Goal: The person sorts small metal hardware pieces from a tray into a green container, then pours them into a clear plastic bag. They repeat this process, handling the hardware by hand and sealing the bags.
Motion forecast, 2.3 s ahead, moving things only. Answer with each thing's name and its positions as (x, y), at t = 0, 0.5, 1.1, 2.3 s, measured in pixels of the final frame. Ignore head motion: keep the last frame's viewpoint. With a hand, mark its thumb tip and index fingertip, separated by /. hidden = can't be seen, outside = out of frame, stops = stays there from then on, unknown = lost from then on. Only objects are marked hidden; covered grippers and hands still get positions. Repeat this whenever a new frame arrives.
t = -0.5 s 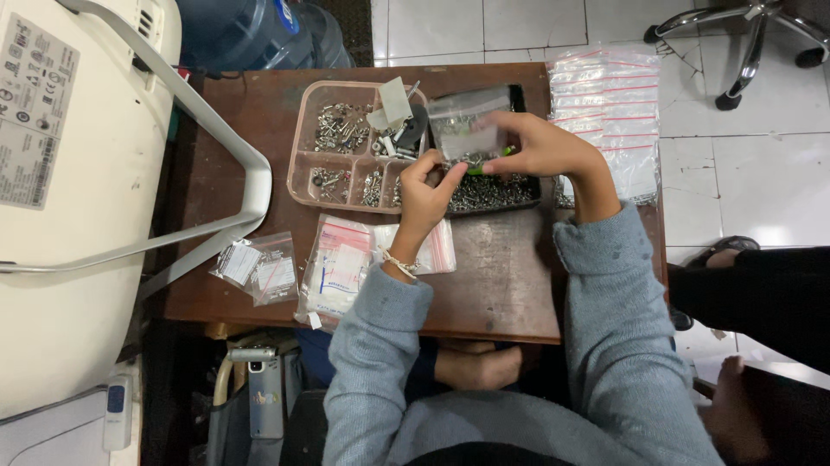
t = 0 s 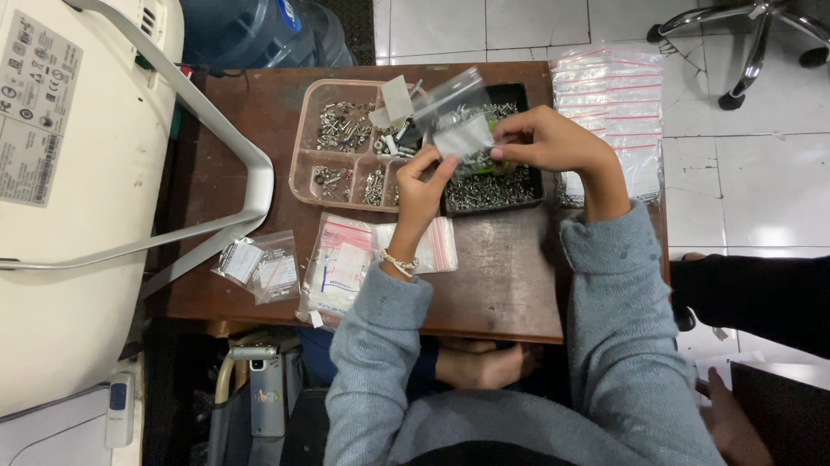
clear zip bag with metal hardware and white label: (459, 126) (467, 163) (465, 164) (465, 172)
left hand: (460, 156)/(458, 159) (440, 154)/(443, 151) (437, 158)/(437, 161) (448, 161)/(448, 164)
right hand: (496, 154)/(487, 151) (486, 152)/(487, 147) (494, 146)/(493, 142) (477, 163)/(478, 157)

